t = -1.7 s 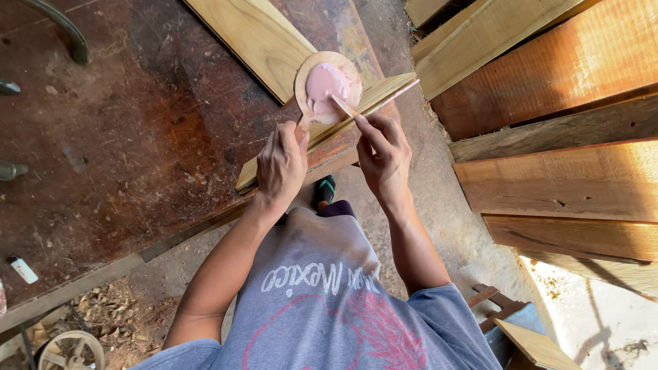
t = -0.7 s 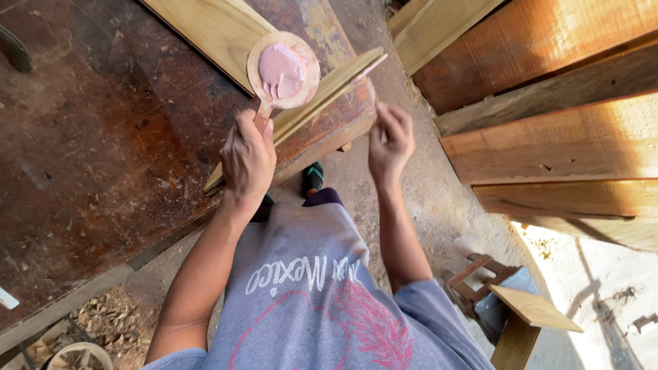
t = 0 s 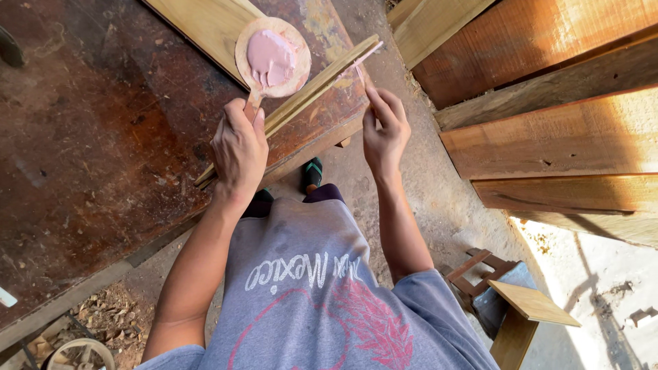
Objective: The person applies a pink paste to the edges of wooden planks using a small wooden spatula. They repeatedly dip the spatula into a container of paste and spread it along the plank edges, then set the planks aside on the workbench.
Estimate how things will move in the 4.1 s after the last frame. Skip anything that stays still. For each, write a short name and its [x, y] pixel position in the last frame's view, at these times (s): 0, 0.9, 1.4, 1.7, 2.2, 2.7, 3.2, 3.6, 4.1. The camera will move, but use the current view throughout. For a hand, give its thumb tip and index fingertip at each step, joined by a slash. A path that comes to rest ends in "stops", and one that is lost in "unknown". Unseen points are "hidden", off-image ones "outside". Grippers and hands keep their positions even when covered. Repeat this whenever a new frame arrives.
round wooden paddle with pink paste: [271, 60] [271, 59] [284, 62] [286, 67] [271, 54] [261, 44] [265, 44] [264, 45] [262, 40]
small knife-like spatula: [364, 78] [344, 99] [309, 92] [297, 97] [322, 113] [337, 98] [322, 97] stops
left hand: [262, 116]/[245, 109] [262, 113]/[246, 107] [270, 114]/[253, 108] [272, 116]/[256, 109] [260, 107]/[247, 104] [254, 101]/[237, 96] stops
right hand: [368, 114]/[368, 97] [353, 120]/[350, 103] [335, 120]/[327, 103] [317, 120]/[307, 100] [336, 129]/[330, 115] [346, 120]/[343, 106] [333, 123]/[329, 108] [337, 121]/[331, 106] [333, 126]/[327, 110]

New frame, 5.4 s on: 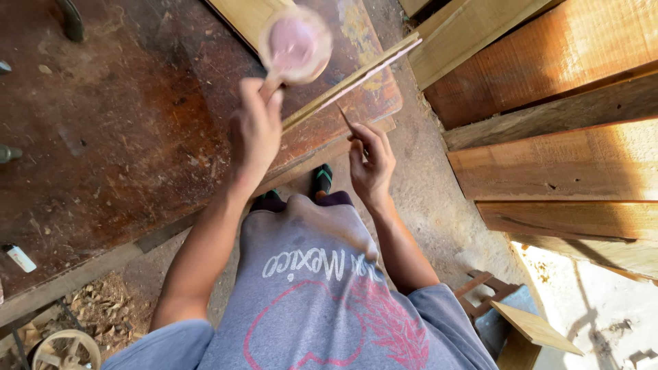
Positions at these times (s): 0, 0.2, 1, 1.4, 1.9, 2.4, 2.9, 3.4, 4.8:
round wooden paddle with pink paste: [294, 47] [231, 72] [269, 70] [208, 68] [215, 72] [218, 72] [222, 71] [221, 72] [227, 75]
small knife-like spatula: [345, 119] [353, 135] [254, 103] [334, 122] [328, 120] [326, 113] [318, 126] [320, 109] [278, 152]
grooved wooden plank with pink edge: [331, 97] [330, 99] [335, 93] [329, 91] [334, 90] stops
left hand: [277, 96]/[266, 93] [241, 125]/[231, 124] [265, 125]/[247, 123] [232, 123]/[227, 119] [233, 124]/[229, 119] [236, 125]/[232, 121] stops
right hand: [357, 146]/[356, 134] [356, 149]/[358, 134] [283, 125]/[264, 107] [343, 139]/[339, 123] [337, 143]/[333, 127] [340, 139]/[335, 122] [340, 141]/[329, 128] [337, 143]/[329, 126] [300, 168]/[285, 153]

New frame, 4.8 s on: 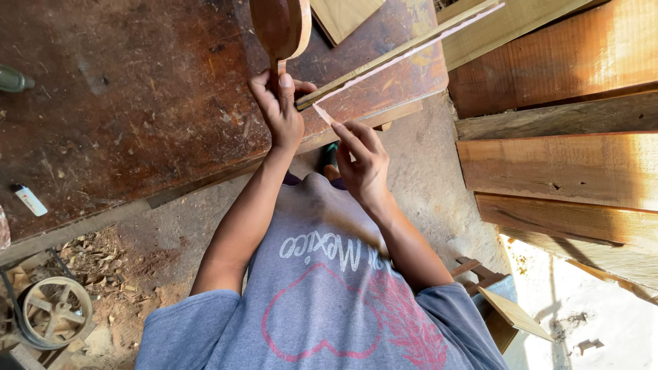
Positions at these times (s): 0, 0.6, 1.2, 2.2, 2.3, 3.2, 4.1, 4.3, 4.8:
round wooden paddle with pink paste: [281, 23] [273, 23] [270, 24] [247, 15] [238, 14] [334, 32] [308, 30] [288, 28] [229, 53]
small knife-like spatula: [325, 116] [304, 125] [332, 92] [474, 41] [471, 58] [438, 239] [365, 184] [351, 173] [456, 63]
grooved wooden plank with pink edge: [396, 56] [392, 53] [387, 57] [383, 57] [382, 67] [409, 128] [360, 33] [354, 30] [362, 27]
left hand: [284, 79]/[280, 73] [280, 77]/[276, 72] [281, 78]/[276, 73] [264, 72]/[262, 71] [259, 73]/[261, 76] [327, 85]/[326, 89] [292, 85]/[298, 84] [283, 81]/[290, 79] [263, 90]/[261, 84]
right hand: [344, 137]/[334, 119] [324, 148]/[312, 130] [336, 120]/[339, 114] [454, 31]/[460, 15] [455, 47]/[458, 39] [410, 210]/[420, 219] [303, 138]/[327, 131] [352, 140]/[367, 135] [444, 86]/[448, 53]

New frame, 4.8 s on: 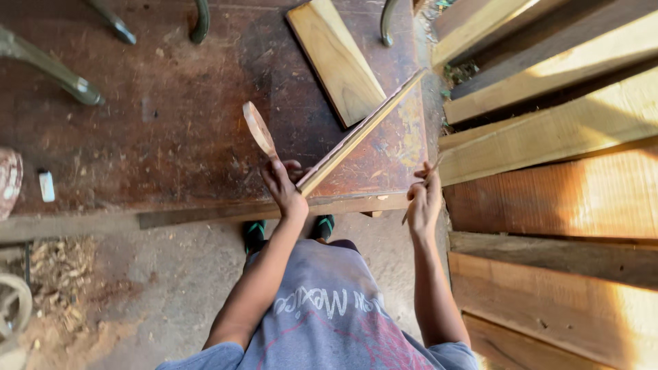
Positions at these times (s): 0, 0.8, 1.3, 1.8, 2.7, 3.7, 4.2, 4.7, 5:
round wooden paddle with pink paste: [258, 129] [290, 115] [297, 114] [316, 109] [312, 123] [311, 120] [315, 116] stops
small knife-like spatula: [431, 173] [321, 115] [311, 112] [336, 116] [462, 88] [468, 76] [457, 95] [460, 88] [468, 81]
grooved wooden plank with pink edge: [362, 133] [357, 131] [352, 135] [370, 128] [383, 133] [377, 130] [383, 126] stops
left hand: [276, 161]/[276, 156] [289, 152]/[283, 149] [294, 153]/[289, 151] [303, 148]/[295, 143] [302, 155]/[296, 156] [299, 151]/[294, 151] [303, 146]/[298, 148] [307, 150]/[301, 150] [308, 150]/[301, 150]
right hand: [421, 187]/[426, 164] [350, 121]/[340, 114] [331, 113]/[320, 112] [361, 117]/[351, 113] [455, 106]/[460, 95] [476, 95]/[476, 83] [457, 112]/[456, 104] [464, 105]/[462, 95] [475, 103]/[475, 90]

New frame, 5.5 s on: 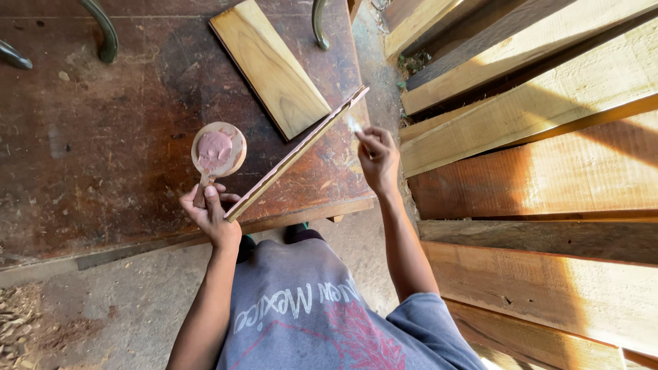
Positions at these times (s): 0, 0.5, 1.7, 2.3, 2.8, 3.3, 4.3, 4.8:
round wooden paddle with pink paste: [218, 151] [220, 147] [236, 145] [245, 141] [229, 142] [230, 140] stops
small knife-like spatula: [354, 125] [359, 112] [241, 152] [246, 168] [367, 111] [380, 100] [354, 120] [349, 131]
grooved wooden plank with pink edge: [298, 152] [300, 149] [292, 161] [307, 156] [308, 144] stops
left hand: [209, 186]/[204, 184] [210, 186]/[206, 184] [229, 187]/[226, 180] [235, 185]/[231, 178] [219, 180]/[215, 176] stops
right hand: [362, 139]/[358, 129] [372, 127]/[366, 115] [271, 153]/[252, 153] [279, 164]/[256, 163] [370, 136]/[370, 122] [387, 123]/[385, 109] [363, 144]/[358, 131] [365, 147]/[358, 135]

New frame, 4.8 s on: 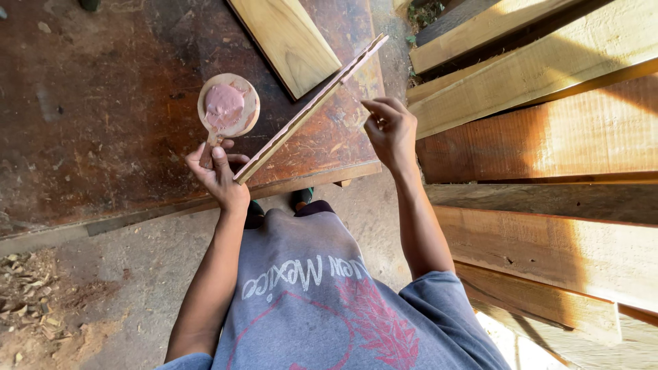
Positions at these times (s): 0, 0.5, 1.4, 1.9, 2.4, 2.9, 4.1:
round wooden paddle with pink paste: [228, 106] [228, 105] [231, 103] [233, 104] [233, 103] [233, 103] [244, 108]
small knife-like spatula: [354, 95] [358, 78] [353, 83] [347, 96] [367, 82] [344, 118] [366, 102]
right hand: [371, 113]/[363, 100] [376, 107]/[370, 91] [364, 116]/[359, 101] [363, 116]/[357, 101] [374, 114]/[372, 100] [359, 132]/[349, 118] [375, 122]/[372, 106]

